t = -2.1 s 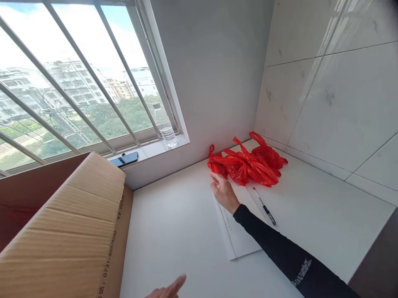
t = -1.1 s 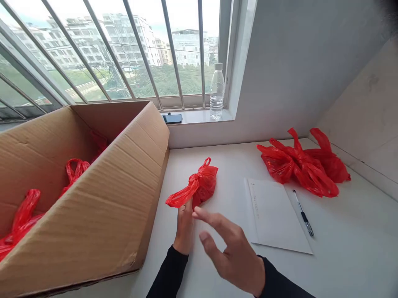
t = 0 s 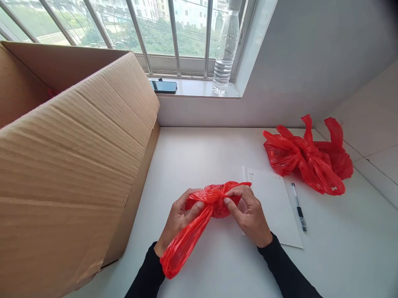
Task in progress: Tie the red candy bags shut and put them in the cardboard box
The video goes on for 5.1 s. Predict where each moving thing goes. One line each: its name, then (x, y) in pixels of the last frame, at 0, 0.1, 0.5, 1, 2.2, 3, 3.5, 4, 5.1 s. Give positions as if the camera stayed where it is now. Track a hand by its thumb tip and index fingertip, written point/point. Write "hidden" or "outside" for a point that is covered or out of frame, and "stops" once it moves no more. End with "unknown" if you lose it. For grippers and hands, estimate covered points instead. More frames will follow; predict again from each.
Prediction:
red plastic candy bag: (215, 202) (215, 201) (219, 203) (214, 207) (229, 227) (221, 230) (220, 227) (214, 240) (206, 232)
left hand: (202, 199)/(206, 197) (197, 194)/(199, 203) (210, 208)/(213, 194) (203, 203)/(202, 190) (192, 227)/(200, 221) (205, 236)/(189, 218) (193, 237)/(194, 228) (199, 232)/(184, 236) (192, 236)/(177, 211)
right hand: (227, 199)/(227, 198) (231, 196)/(230, 196) (230, 198)/(231, 199) (229, 201)/(229, 193) (253, 230)/(250, 218) (229, 218)/(223, 213) (234, 205)/(229, 202) unknown

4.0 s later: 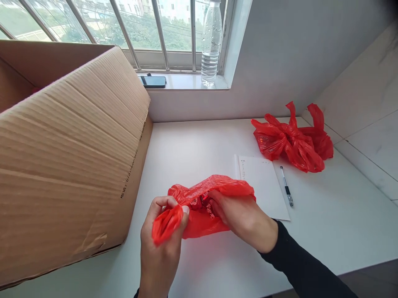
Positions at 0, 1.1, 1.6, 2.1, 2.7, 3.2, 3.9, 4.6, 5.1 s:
left hand: (190, 205)/(178, 212) (183, 208)/(171, 191) (189, 208)/(174, 191) (188, 212)/(173, 192) (191, 213)/(179, 194) (191, 215)/(177, 192) (193, 219)/(176, 192) (194, 218)/(178, 193) (189, 218)/(175, 193)

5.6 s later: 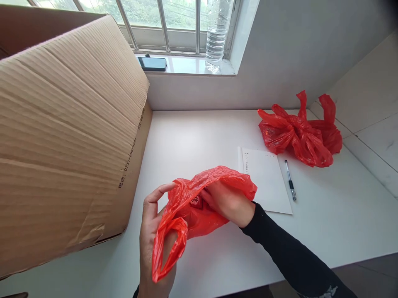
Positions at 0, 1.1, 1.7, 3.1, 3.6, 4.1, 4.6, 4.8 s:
red plastic candy bag: (199, 203) (203, 203) (200, 204) (202, 203) (205, 203) (204, 203) (208, 192) (207, 193)
left hand: (189, 218)/(173, 190) (198, 222)/(175, 188) (194, 221)/(173, 189) (194, 222)/(174, 191) (201, 220)/(180, 188) (199, 218)/(179, 187) (186, 212)/(187, 187) (183, 213)/(192, 192)

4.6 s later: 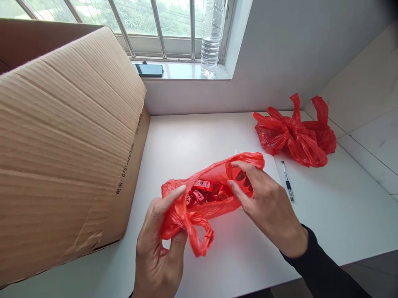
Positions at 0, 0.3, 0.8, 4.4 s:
red plastic candy bag: (205, 195) (205, 197) (209, 203) (215, 232)
left hand: (183, 216)/(184, 192) (181, 217)/(189, 197) (195, 225)/(195, 215) (177, 238)/(190, 208)
right hand: (236, 181)/(232, 165) (227, 180)/(225, 163) (224, 179)/(224, 180) (232, 212)/(231, 216)

